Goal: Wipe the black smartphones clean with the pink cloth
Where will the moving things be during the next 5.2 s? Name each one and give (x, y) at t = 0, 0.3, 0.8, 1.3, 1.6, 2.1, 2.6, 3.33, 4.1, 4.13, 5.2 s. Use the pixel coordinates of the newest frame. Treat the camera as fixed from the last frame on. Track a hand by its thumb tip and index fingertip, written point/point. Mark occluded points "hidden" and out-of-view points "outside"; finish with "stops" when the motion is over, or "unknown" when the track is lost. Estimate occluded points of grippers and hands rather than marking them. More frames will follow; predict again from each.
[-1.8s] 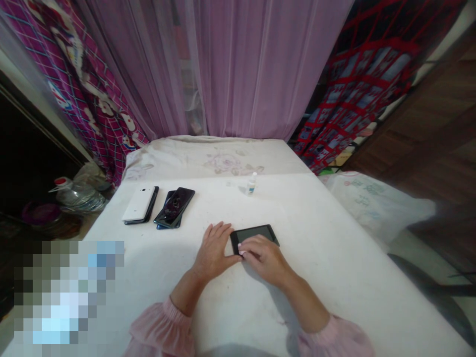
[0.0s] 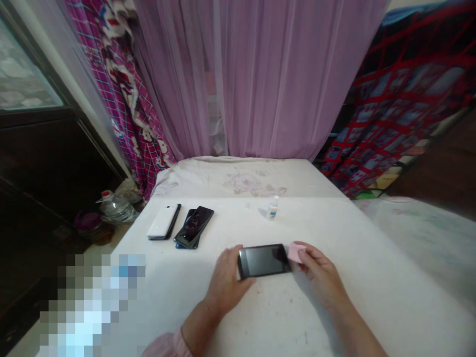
small pink cloth: (295, 253) (276, 243) (242, 248) (244, 251) (244, 256) (248, 257) (251, 269) (250, 255) (252, 256) (252, 256) (264, 257)
left hand: (247, 278)/(242, 247) (246, 270)/(241, 239) (247, 271)/(241, 240) (248, 277)/(244, 246) (246, 282)/(245, 249) (247, 283)/(246, 250) (247, 286)/(246, 254) (250, 289)/(246, 252) stops
right hand: (298, 251)/(294, 245) (279, 241)/(278, 234) (248, 246)/(241, 244) (248, 250)/(242, 249) (246, 253)/(242, 254) (246, 256)/(243, 258) (247, 267)/(248, 269) (249, 254)/(246, 252) (257, 254)/(249, 249) (257, 253)/(249, 250) (267, 258)/(261, 255)

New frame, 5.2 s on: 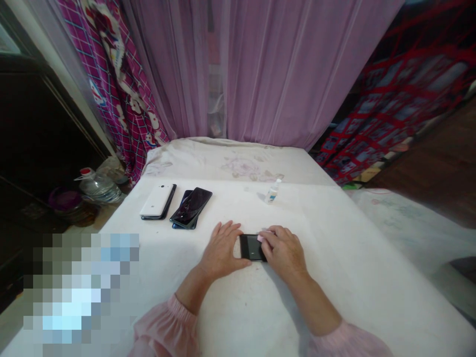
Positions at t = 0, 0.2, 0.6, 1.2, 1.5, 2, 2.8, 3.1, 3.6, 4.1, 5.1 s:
small pink cloth: (262, 238) (262, 237) (260, 233) (280, 233) (280, 233) (293, 251) (287, 237) (296, 235) (284, 231) (267, 230) (304, 265)
left hand: (249, 264)/(245, 236) (249, 263)/(245, 236) (248, 263)/(244, 236) (247, 262)/(245, 230) (257, 263)/(256, 237) (259, 262)/(257, 237) (259, 260)/(257, 237) (256, 255)/(250, 233) (265, 285)/(258, 258) (269, 284)/(273, 258) (277, 283)/(275, 254)
right hand: (265, 239)/(259, 236) (263, 238)/(259, 237) (260, 235)/(256, 236) (282, 233)/(276, 235) (282, 234)/(276, 234) (291, 249)/(286, 245) (285, 238)/(281, 238) (290, 233)/(286, 232) (281, 227)/(276, 226) (268, 231)/(265, 230) (301, 262)/(298, 264)

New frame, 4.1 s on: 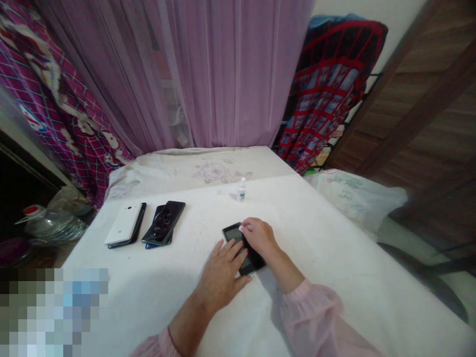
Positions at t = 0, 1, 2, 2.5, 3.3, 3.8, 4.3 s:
black smartphone with dark gray back: (243, 249) (243, 246) (253, 234) (245, 249) stops
small pink cloth: (242, 228) (275, 251) (282, 233) (271, 230) (254, 230) (233, 239) (259, 232)
left hand: (249, 277)/(250, 252) (257, 275)/(251, 248) (245, 240)/(242, 237) (240, 253)/(237, 241) (228, 262)/(228, 238) stops
right hand: (244, 228)/(241, 228) (272, 249)/(272, 252) (284, 228)/(281, 227) (273, 230)/(270, 223) (256, 228)/(251, 231) (235, 237)/(232, 239) (261, 230)/(256, 232)

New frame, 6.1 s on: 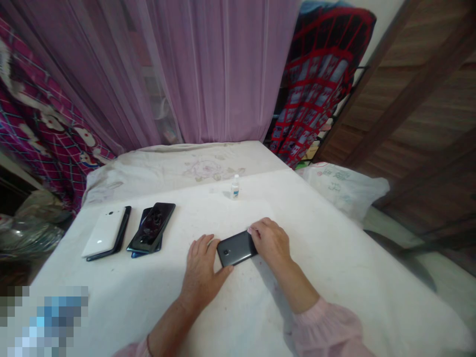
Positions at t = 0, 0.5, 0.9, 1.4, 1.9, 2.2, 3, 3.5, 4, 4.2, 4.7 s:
black smartphone with dark gray back: (239, 247) (239, 248) (238, 249) (238, 248) (238, 247) (239, 247) (240, 247) (240, 246) (243, 247) (244, 250) (229, 257)
small pink cloth: (250, 229) (244, 230) (238, 236) (246, 240) (242, 247) (259, 242) (243, 258) (261, 248) (275, 245) (276, 230) (243, 269)
left hand: (226, 264)/(220, 242) (226, 264)/(219, 242) (226, 263)/(220, 241) (226, 263)/(220, 242) (226, 263)/(219, 243) (226, 263)/(220, 243) (227, 263)/(221, 242) (227, 263)/(221, 242) (226, 264)/(220, 241) (225, 264)/(222, 240) (213, 247)/(215, 244)
right hand: (251, 230)/(250, 232) (247, 230)/(247, 233) (240, 234)/(240, 237) (248, 239)/(246, 242) (243, 246)/(242, 250) (259, 242)/(256, 244) (242, 256)/(243, 261) (261, 248)/(260, 251) (272, 242)/(270, 245) (271, 230)/(269, 231) (248, 258)/(246, 265)

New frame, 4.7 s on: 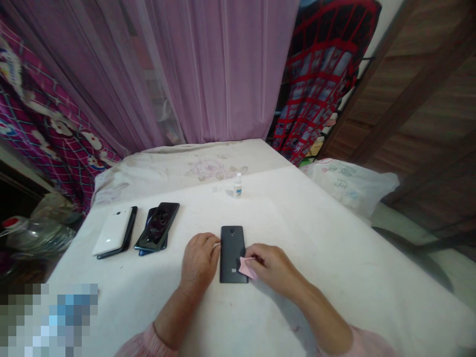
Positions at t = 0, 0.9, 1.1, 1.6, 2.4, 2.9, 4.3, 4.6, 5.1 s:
black smartphone with dark gray back: (234, 254) (238, 250) (239, 250) (237, 252) (240, 249) stops
small pink cloth: (247, 266) (248, 228) (245, 231) (239, 233) (253, 229) (260, 238) (244, 253) (267, 238) (253, 234)
left hand: (217, 244)/(219, 242) (235, 264)/(228, 243) (236, 264)/(229, 244) (232, 263)/(225, 240) (231, 263)/(224, 241) (229, 263)/(225, 240) (231, 261)/(225, 239) (230, 263)/(225, 239) (231, 264)/(230, 241)
right hand: (252, 255)/(250, 262) (251, 225)/(244, 224) (245, 225)/(244, 229) (238, 234)/(238, 237) (253, 228)/(254, 234) (261, 236)/(260, 243) (245, 254)/(244, 261) (269, 240)/(265, 242) (254, 234)/(249, 235)

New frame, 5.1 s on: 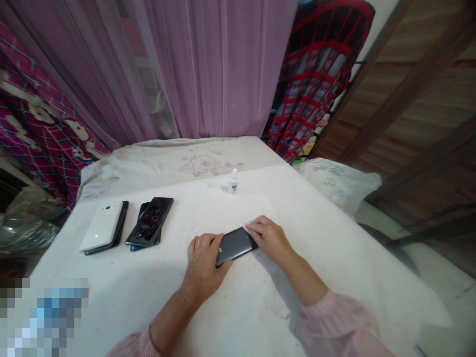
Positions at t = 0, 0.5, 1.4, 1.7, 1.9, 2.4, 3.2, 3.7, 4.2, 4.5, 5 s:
small pink cloth: (248, 229) (247, 231) (226, 234) (246, 225) (227, 234) (233, 241) (258, 240) (250, 242) (246, 224) (255, 237) (230, 235)
right hand: (248, 229)/(243, 230) (248, 232)/(243, 235) (231, 234)/(227, 236) (247, 228)/(242, 228) (232, 235)/(227, 235) (238, 240)/(233, 242) (261, 241)/(254, 242) (252, 246)/(244, 246) (248, 225)/(243, 226) (256, 237)/(250, 239) (232, 235)/(229, 239)

